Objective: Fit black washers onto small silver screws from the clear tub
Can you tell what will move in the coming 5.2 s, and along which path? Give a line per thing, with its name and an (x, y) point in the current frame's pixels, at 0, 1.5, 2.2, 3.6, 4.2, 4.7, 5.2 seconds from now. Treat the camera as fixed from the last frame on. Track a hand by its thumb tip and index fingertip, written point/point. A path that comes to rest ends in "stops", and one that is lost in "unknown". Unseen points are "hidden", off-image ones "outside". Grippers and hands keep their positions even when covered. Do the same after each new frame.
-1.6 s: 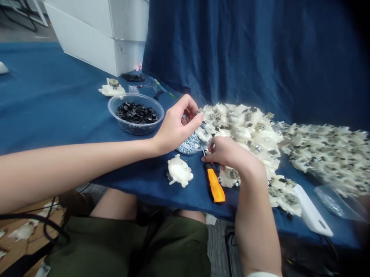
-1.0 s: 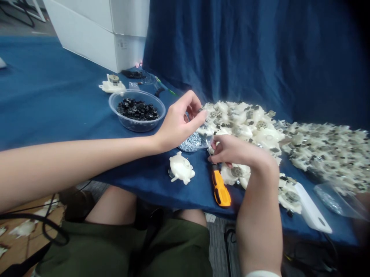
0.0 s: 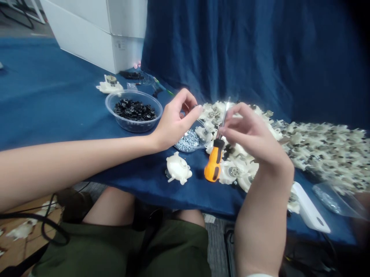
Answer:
orange and black screwdriver: (217, 150) (264, 91) (261, 107) (257, 115) (264, 111) (270, 111) (261, 109)
left hand: (204, 107)/(196, 111) (204, 113)/(202, 115) (206, 114)/(208, 115) (209, 128)/(204, 125) (209, 128)/(203, 126) (207, 125)/(202, 124) (202, 109)/(202, 104)
right hand: (219, 132)/(224, 121) (288, 79)/(248, 72) (282, 82)/(258, 112) (303, 91)/(269, 117) (308, 83)/(269, 115) (282, 101)/(270, 106) (269, 98)/(261, 99)

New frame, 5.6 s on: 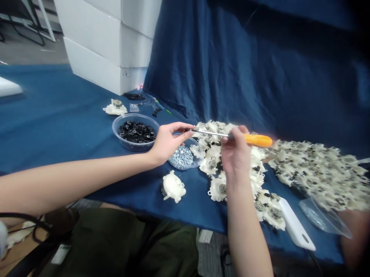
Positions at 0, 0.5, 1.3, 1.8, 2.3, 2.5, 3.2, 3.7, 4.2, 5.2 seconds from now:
orange and black screwdriver: (236, 138) (237, 133) (233, 131) (233, 128) stops
right hand: (234, 127)/(242, 127) (242, 126)/(251, 125) (261, 125)/(253, 124) (267, 127)/(258, 119) (249, 124)/(254, 116) (248, 124)/(258, 115) (249, 126)/(269, 114) (252, 126)/(270, 114) (252, 127)/(270, 114) (249, 130)/(271, 115)

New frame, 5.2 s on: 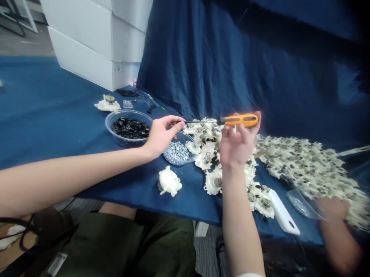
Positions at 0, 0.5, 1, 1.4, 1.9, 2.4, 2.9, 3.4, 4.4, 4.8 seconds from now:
left hand: (187, 123)/(186, 122) (180, 118)/(180, 120) (180, 117)/(179, 120) (182, 117)/(180, 120) (181, 118)/(180, 120) (182, 118)/(180, 121) (183, 119)/(180, 121) (183, 118)/(180, 120) (178, 116)/(177, 118) (178, 116)/(177, 118)
right hand: (241, 124)/(261, 111) (235, 125)/(256, 110) (233, 126)/(255, 109) (235, 126)/(255, 110) (235, 122)/(255, 107) (236, 122)/(255, 107) (238, 122)/(258, 107) (239, 121)/(258, 109) (233, 125)/(260, 107) (235, 126)/(254, 110)

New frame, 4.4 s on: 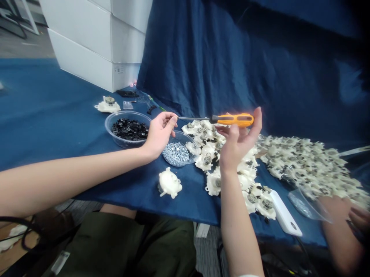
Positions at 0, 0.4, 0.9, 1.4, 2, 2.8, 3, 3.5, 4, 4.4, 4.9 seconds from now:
right hand: (234, 126)/(261, 108) (235, 127)/(254, 110) (234, 128)/(247, 114) (230, 127)/(242, 116) (229, 128)/(242, 117) (235, 126)/(251, 110) (233, 126)/(249, 111) (231, 125)/(249, 111) (230, 125)/(249, 111) stops

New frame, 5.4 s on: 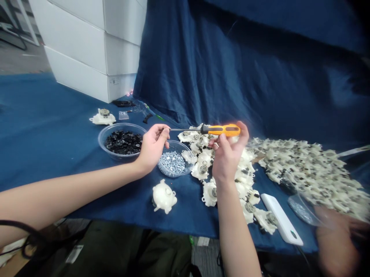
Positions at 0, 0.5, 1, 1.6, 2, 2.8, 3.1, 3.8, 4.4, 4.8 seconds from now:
right hand: (222, 134)/(237, 122) (221, 134)/(236, 121) (223, 134)/(238, 123) (223, 134)/(233, 129) (224, 134)/(231, 130) (228, 134)/(226, 135) (225, 134)/(224, 130) (232, 136)/(238, 126) (235, 135)/(233, 133) (231, 134)/(230, 129)

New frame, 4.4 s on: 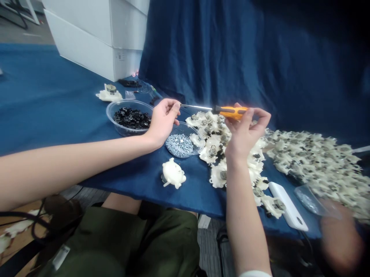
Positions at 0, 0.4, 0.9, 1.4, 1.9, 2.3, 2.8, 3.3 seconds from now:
orange and black screwdriver: (221, 110) (218, 111) (217, 110) (219, 109) (219, 110) (218, 109) (218, 111) (222, 118)
right hand: (253, 110)/(250, 110) (248, 111)/(245, 107) (251, 111)/(241, 105) (256, 114)/(250, 101) (256, 116)/(253, 101) (254, 113)/(252, 99) (249, 119)/(251, 100) (249, 117)/(247, 110)

